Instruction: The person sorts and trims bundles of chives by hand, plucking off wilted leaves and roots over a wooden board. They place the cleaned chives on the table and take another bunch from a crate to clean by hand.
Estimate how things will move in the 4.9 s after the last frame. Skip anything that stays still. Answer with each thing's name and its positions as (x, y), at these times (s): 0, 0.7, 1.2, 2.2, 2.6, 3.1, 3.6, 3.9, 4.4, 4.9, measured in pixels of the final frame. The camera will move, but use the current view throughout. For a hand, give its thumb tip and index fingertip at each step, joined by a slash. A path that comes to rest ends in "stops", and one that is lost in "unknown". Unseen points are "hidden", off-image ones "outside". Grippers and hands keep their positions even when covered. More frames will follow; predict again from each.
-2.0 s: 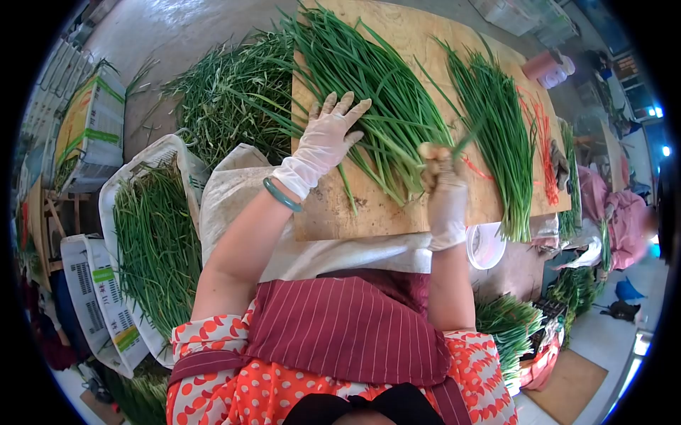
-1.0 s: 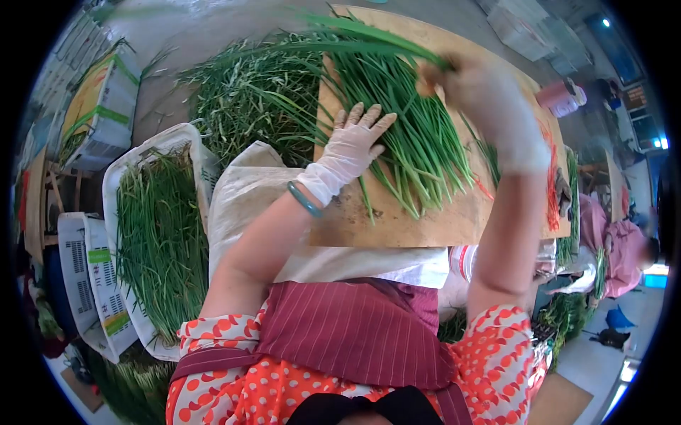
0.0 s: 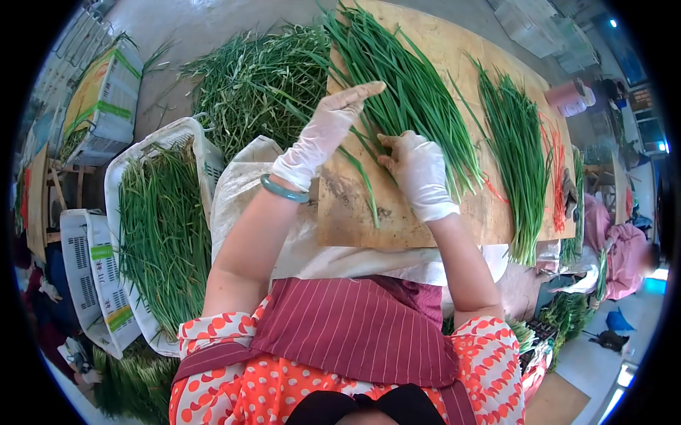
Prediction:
small handful of chive stalks: hidden hidden hidden hidden (225, 74) (372, 140) (407, 155) (404, 165) (395, 160) (395, 144)
left hand: (361, 103)/(378, 90) (338, 172)/(363, 148) (271, 96)/(269, 96) (267, 133)/(267, 132) (235, 86)/(240, 72) (351, 140)/(384, 124) (396, 150)/(439, 135) (399, 161)/(434, 146) (400, 168)/(436, 154) (405, 178)/(431, 167)
right hand: (384, 155)/(389, 144) (385, 159)/(385, 138) (389, 155)/(391, 145) (410, 147)/(414, 127) (428, 154)/(432, 130) (418, 173)/(426, 145) (438, 165)/(433, 156) (443, 164)/(434, 164) (447, 166)/(435, 168) (422, 195)/(420, 185)

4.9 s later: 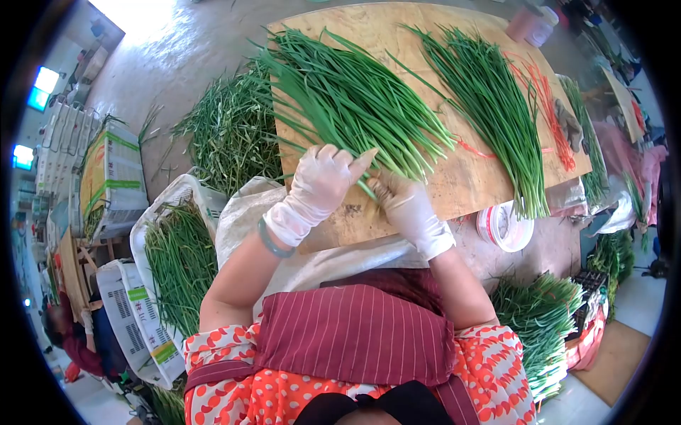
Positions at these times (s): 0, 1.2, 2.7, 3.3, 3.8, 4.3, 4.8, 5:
small handful of chive stalks: (325, 143) (289, 184) (271, 177) (265, 186) (279, 178) (321, 169) (308, 177) (303, 183)
left hand: (347, 171)/(369, 152) (318, 196)/(339, 179) (293, 181)/(301, 169) (296, 194)/(308, 185) (318, 196)/(342, 186) (349, 173)/(377, 159) (341, 191)/(362, 181) (335, 199)/(349, 193)
right hand: (369, 181)/(371, 172) (351, 165)/(358, 159) (344, 135)/(354, 120) (367, 154)/(377, 147) (379, 130)/(382, 132) (395, 24)/(376, 41) (355, 162)/(371, 149) (360, 175)/(374, 161)

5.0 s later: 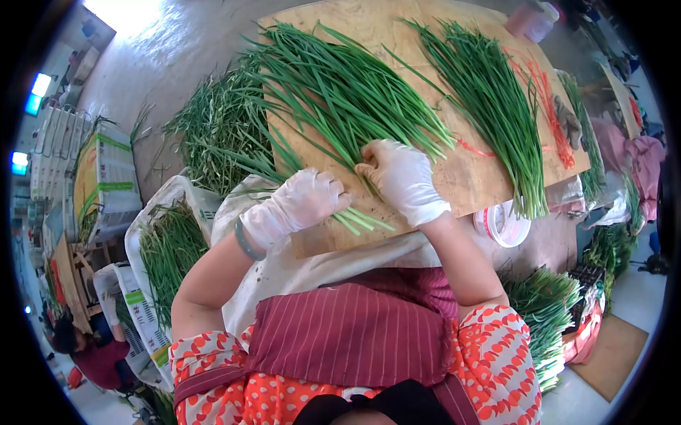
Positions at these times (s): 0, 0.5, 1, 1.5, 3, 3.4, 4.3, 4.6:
large bunch of green chives: (346, 96) (346, 96) (346, 96) (346, 96) (315, 102) (314, 86) (287, 93) (265, 72)
small handful of chive stalks: (298, 186) (283, 183) (305, 173) (333, 139) hidden hidden hidden hidden
left hand: (331, 202)/(345, 195) (319, 200)/(334, 189) (337, 184)/(352, 172) (359, 169)/(372, 161) (337, 206)/(331, 160) (116, 333)/(96, 307) unknown
right hand: (357, 177)/(371, 162) (357, 170)/(363, 168) (370, 207)/(371, 200) (377, 62)/(383, 41) (397, 138)/(400, 103) (411, 120)/(407, 90) (382, 77)/(360, 48) (340, 48)/(321, 33)

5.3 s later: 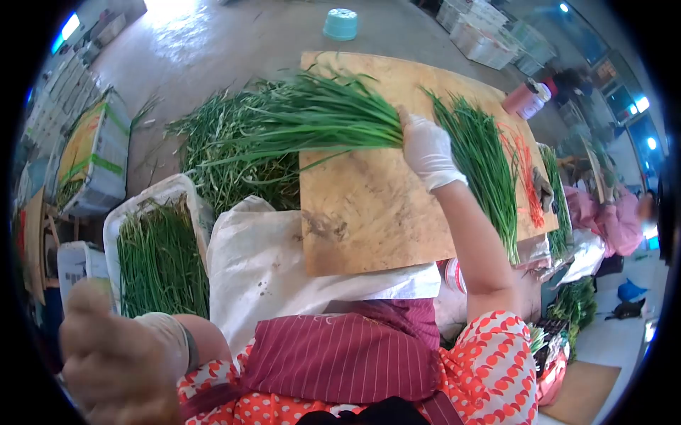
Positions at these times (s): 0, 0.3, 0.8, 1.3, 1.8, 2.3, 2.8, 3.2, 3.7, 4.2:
large bunch of green chives: (335, 117) (342, 131) (346, 137) (347, 136) (370, 107) (352, 148) (345, 172) (398, 105) (386, 124) (376, 145)
left hand: outside (238, 355)/(221, 316) (224, 317)/(220, 289) (191, 294)/(190, 274) (341, 235)/(344, 220) (347, 162)/(347, 160) (342, 149)/(342, 146) (399, 111)/(390, 88) (380, 93)/(375, 94) (384, 168)/(344, 128)
right hand: (410, 129)/(404, 117) (403, 161)/(401, 153) (401, 170)/(400, 154) (400, 173)/(398, 157) (423, 159)/(422, 149) (393, 218)/(403, 186) (342, 181)/(346, 170) (382, 144)/(400, 97) (385, 120)/(387, 109) (401, 192)/(419, 166)

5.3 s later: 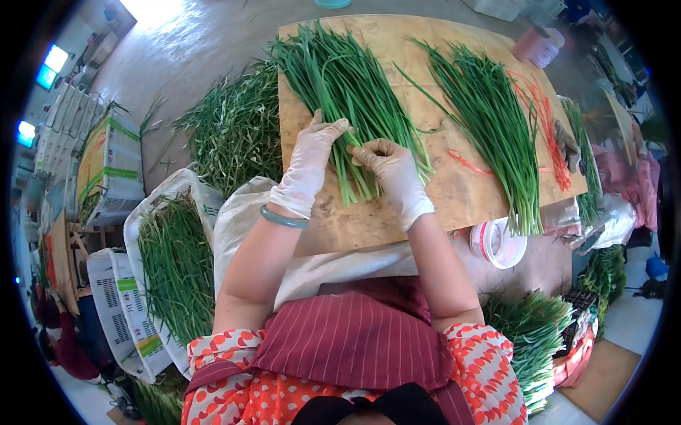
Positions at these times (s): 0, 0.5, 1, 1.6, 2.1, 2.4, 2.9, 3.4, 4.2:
wilted chive leaf: hidden (359, 153) (251, 72) hidden hidden hidden hidden hidden hidden
left hand: (344, 124)/(349, 129) (333, 119)/(336, 119) (331, 120)/(333, 115) (323, 110)/(343, 113) (318, 113)/(334, 115) (318, 114)/(337, 117) (315, 116)/(333, 117) (316, 123)/(328, 118) (333, 144)/(299, 106)
right hand: (356, 151)/(359, 152) (394, 150)/(388, 150) (308, 92)/(308, 56) (350, 148)/(359, 157) (410, 117)/(389, 121) (339, 139)/(337, 142) (358, 136)/(355, 141) (382, 170)/(376, 168) (409, 139)/(416, 120)

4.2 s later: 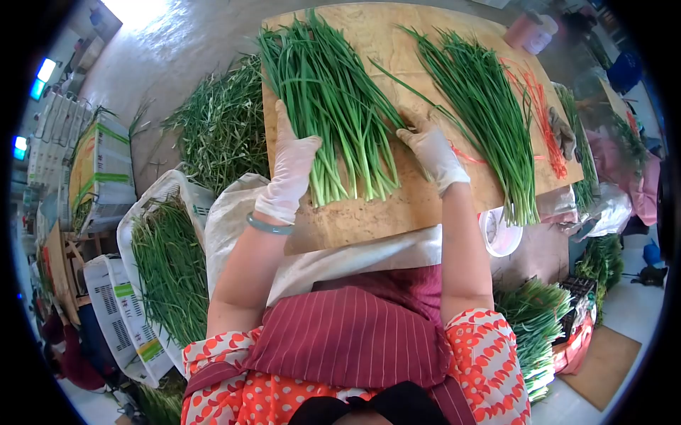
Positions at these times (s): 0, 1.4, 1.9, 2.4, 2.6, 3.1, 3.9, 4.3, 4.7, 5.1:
large bunch of green chives: (328, 108) (321, 107) (320, 109) (321, 117) (305, 120) (290, 6) (442, 70) (425, 103) (512, 119) (508, 133)
left hand: (318, 138)/(282, 100) (297, 139)/(277, 105) (296, 138)/(275, 103) (294, 134)/(284, 103) (292, 112)/(298, 113) (307, 85)/(294, 60) (419, 48)/(443, 52) (417, 93)/(433, 94) (503, 101)/(511, 104) (503, 146)/(509, 147)
right hand: (399, 129)/(405, 109) (399, 117)/(408, 99) (416, 110)/(426, 95) (353, 114)/(377, 106) (294, 138)/(318, 115) (295, 115)/(344, 38) (427, 73)/(432, 53) (419, 115)/(418, 94) (506, 123)/(520, 89) (503, 170)/(525, 134)

